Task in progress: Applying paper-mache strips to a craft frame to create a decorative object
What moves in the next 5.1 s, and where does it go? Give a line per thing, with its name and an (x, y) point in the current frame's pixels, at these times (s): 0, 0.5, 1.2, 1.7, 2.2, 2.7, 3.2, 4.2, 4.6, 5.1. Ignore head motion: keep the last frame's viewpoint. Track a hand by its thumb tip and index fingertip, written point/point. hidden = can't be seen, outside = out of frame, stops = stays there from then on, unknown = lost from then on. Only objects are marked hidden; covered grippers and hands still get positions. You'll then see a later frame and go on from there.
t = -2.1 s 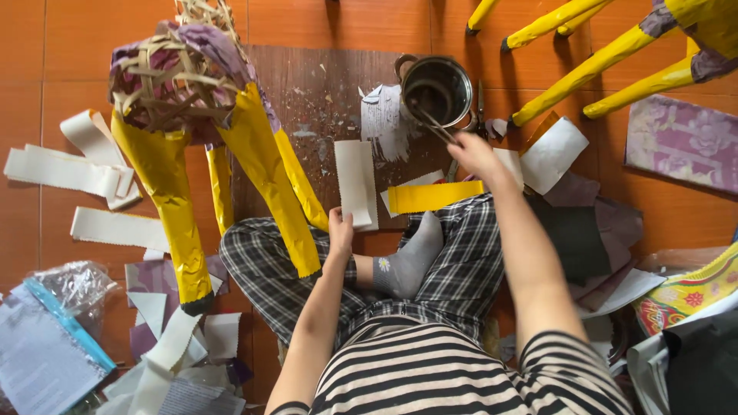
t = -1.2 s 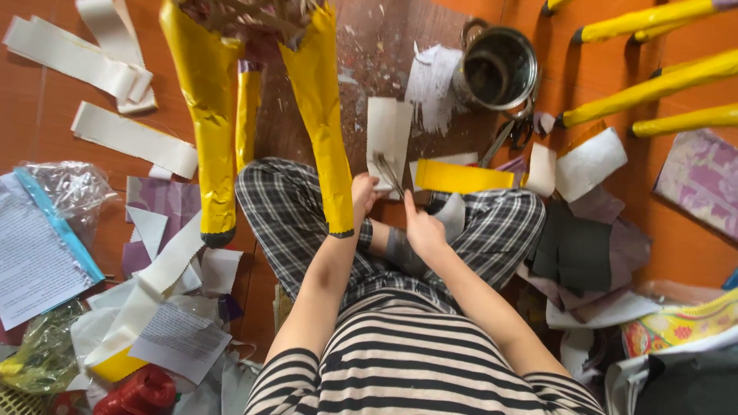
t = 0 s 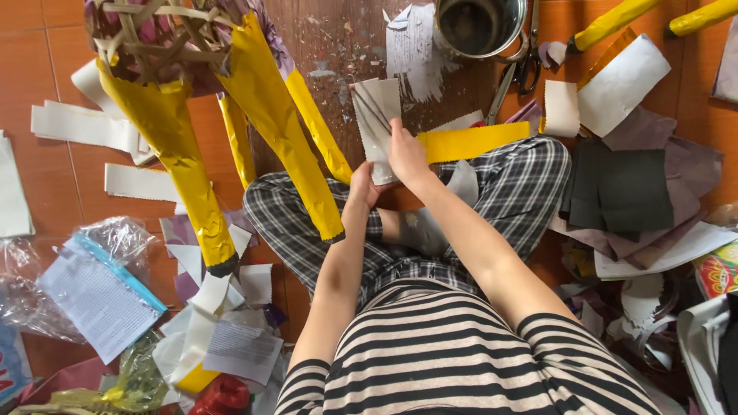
woven bamboo animal frame with yellow legs: (179, 58) (179, 58) (179, 58) (179, 58) (179, 58) (179, 58) (179, 58) (161, 37) (154, 34) (173, 25)
pair of glue chopsticks: (374, 111) (421, 145) (467, 115) (473, 66) stops
yellow paper strip with white back: (374, 129) (374, 129) (372, 129) (377, 158) (391, 179) (188, 102) (189, 80) (185, 85) (173, 83) (190, 73)
left hand: (373, 160)/(375, 156) (371, 160)/(374, 156) (369, 160)/(372, 156) (374, 169)/(379, 167) (380, 186)/(376, 183) (92, 159)/(107, 163) (112, 116)/(131, 119) (117, 89)/(159, 92) (83, 80)/(151, 72) (149, 95)/(208, 98)
right hand: (394, 138)/(392, 125) (437, 180)/(439, 168) (479, 160)/(480, 147) (402, 174)/(398, 168) (390, 185)/(385, 161) (282, 62)/(285, 63) (254, 38)/(261, 50) (232, 55)/(206, 61) (214, 62)/(210, 13) (248, 44)/(226, 28)

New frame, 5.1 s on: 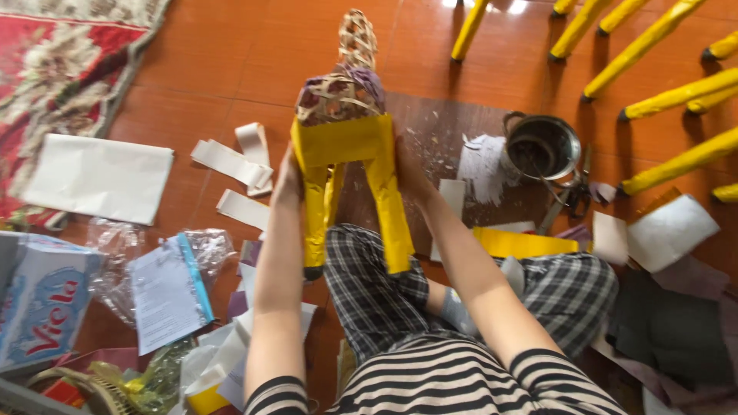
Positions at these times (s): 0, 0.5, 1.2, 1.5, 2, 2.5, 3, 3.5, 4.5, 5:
pair of glue chopsticks: (547, 181) (547, 181) (536, 179) (543, 158) (525, 175) (432, 200) (458, 273) (460, 230) (444, 198) (443, 203)
yellow paper strip with white back: (450, 207) (442, 217) (435, 219) (440, 212) (432, 214) (429, 215) (426, 212) (430, 215) (434, 210) (426, 213)
left hand: (308, 149)/(339, 161) (360, 238)/(383, 245) (428, 238)/(425, 234) (430, 227)/(427, 232) (435, 243)/(431, 231) (434, 246)/(429, 236) (424, 236)/(428, 238) (427, 239)/(427, 241) (426, 248)/(418, 230) (413, 255)/(422, 240)
right hand: (395, 130)/(380, 120) (434, 261)/(434, 249) (502, 180)/(516, 168) (544, 169)/(545, 171) (546, 207)/(533, 203) (457, 222)/(448, 214) (477, 293)/(472, 287) (486, 269)/(477, 251) (453, 226)/(447, 217) (454, 229)/(450, 219)

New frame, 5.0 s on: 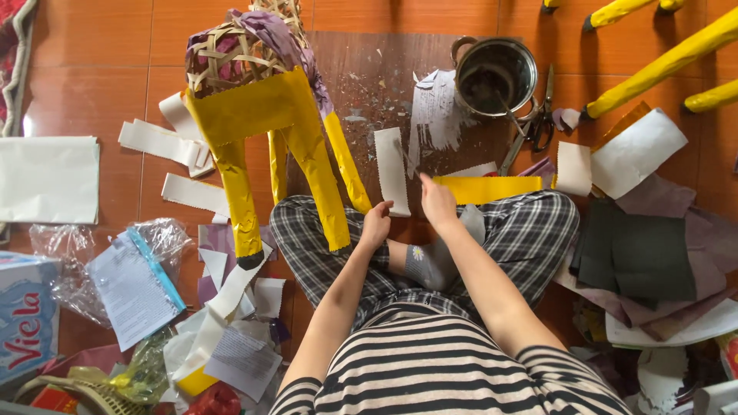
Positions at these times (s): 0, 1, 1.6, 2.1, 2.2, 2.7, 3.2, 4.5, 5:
woven bamboo animal frame with yellow legs: (248, 75) (248, 75) (248, 75) (248, 75) (248, 75) (256, 54) (257, 61) (261, 59) (252, 60)
pair of glue chopsticks: (407, 160) (515, 109) stops
yellow paper strip with white back: (392, 172) (439, 175) (248, 109) (236, 64) (239, 66) (249, 67) (248, 76) (250, 74) (242, 77)
left hand: (386, 217)/(394, 199) (425, 172)/(426, 170) (206, 135)/(212, 145) (200, 93)/(188, 53) (200, 93)/(190, 55) (206, 92)/(210, 64) (235, 123)/(236, 98) (223, 95)/(235, 87) (221, 97)/(241, 97)
right hand: (425, 185)/(420, 174) (428, 175)/(428, 140) (351, 64)/(350, 68) (328, 49)/(312, 30) (324, 52)/(309, 34) (322, 59)/(310, 37) (313, 68)/(302, 49) (289, 53)/(312, 29) (304, 57)/(290, 29)

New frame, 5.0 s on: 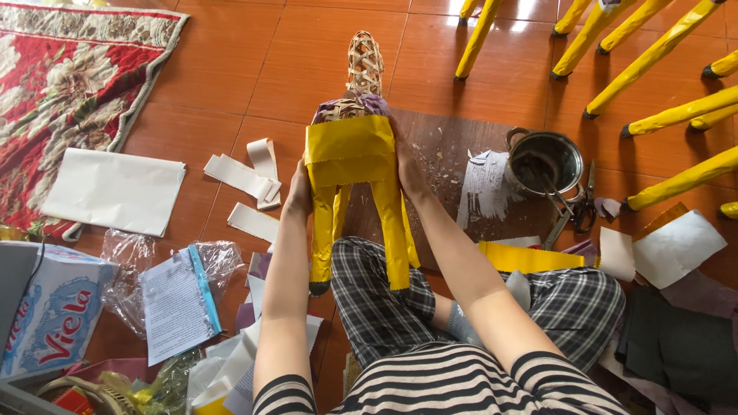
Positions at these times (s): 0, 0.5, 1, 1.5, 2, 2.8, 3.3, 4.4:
woven bamboo animal frame with yellow legs: (351, 127) (360, 125) (380, 113) (395, 148) (399, 155) (408, 132) stops
yellow paper strip with white back: (349, 138) (374, 139) (374, 139) hidden hidden hidden hidden hidden
yellow paper strip with white back: hidden hidden hidden hidden hidden (530, 257) (529, 260) (480, 264)
left hand: (311, 150)/(323, 152) (317, 218)/(316, 195) (366, 223)/(354, 189) (376, 204)/(376, 196) (368, 221)/(365, 221) (440, 278)/(440, 276) (440, 280)/(439, 277) (452, 283)/(456, 272)
right hand: (397, 130)/(387, 109) (402, 216)/(402, 190) (419, 225)/(429, 175) (422, 222)/(428, 200) (450, 251)/(456, 240) (474, 262)/(490, 247) (486, 260)/(492, 251) (516, 257)/(514, 249)

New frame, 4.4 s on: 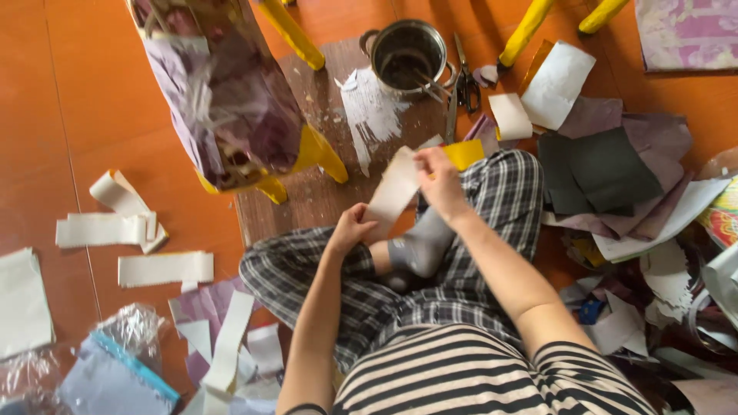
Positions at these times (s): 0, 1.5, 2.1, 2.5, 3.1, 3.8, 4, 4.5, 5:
pair of glue chopsticks: (430, 86) (429, 50) (416, 102) (429, 97) (372, 158) (379, 214) (385, 218) (395, 216) (366, 141)
yellow paper strip with white back: (392, 194) (388, 157) (374, 155) (374, 158) (375, 169) (367, 163) (365, 166) (359, 166) (368, 170)
small bunch of white-backed paper strips: (401, 175) (395, 155) stops
left hand: (379, 224)/(378, 212) (369, 181)/(366, 170) (367, 180)/(362, 175) (371, 188)/(363, 180) (374, 191)/(368, 188) (365, 186)/(366, 189) (366, 188)/(370, 186) (364, 184)/(370, 180) (373, 188)/(379, 189)
right hand: (416, 171)/(410, 164) (443, 52)/(448, 60) (436, 120)/(430, 122) (433, 131)/(428, 122) (394, 186)/(390, 169) (415, 251)/(400, 226) (415, 252)/(402, 229) (426, 248)/(420, 237) (391, 173)/(383, 156)

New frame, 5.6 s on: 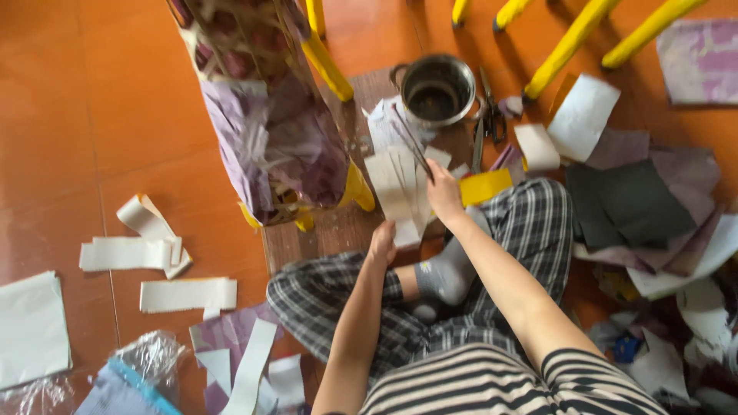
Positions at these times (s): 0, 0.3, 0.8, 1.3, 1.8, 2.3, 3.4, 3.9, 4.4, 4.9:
woven bamboo animal frame with yellow legs: (274, 127) (274, 127) (274, 127) (274, 127) (274, 127) (274, 127) (274, 127) (274, 127) (274, 127) (253, 122)
pair of glue chopsticks: (412, 141) (456, 113) (440, 122) stops
yellow paper strip with white back: (393, 196) (392, 204) (385, 218) (385, 229) (385, 269) (361, 285) (320, 275) (299, 206) stops
left hand: (396, 214)/(401, 214) (402, 220)/(405, 220) (394, 251)/(394, 231) (390, 250)/(391, 230) (371, 260)/(374, 255) (345, 267)/(358, 266) (288, 298)/(279, 289) (215, 215)/(228, 204) (218, 196)/(231, 198) (228, 185)/(241, 165)
right hand: (428, 175)/(426, 157) (447, 132)/(459, 112) outside/(594, 375) (632, 344)/(552, 324) (560, 293)/(502, 286) (396, 313)/(367, 298) (379, 251)/(376, 251) (350, 172)/(340, 169) (346, 155)/(342, 158) (340, 151)/(319, 139)

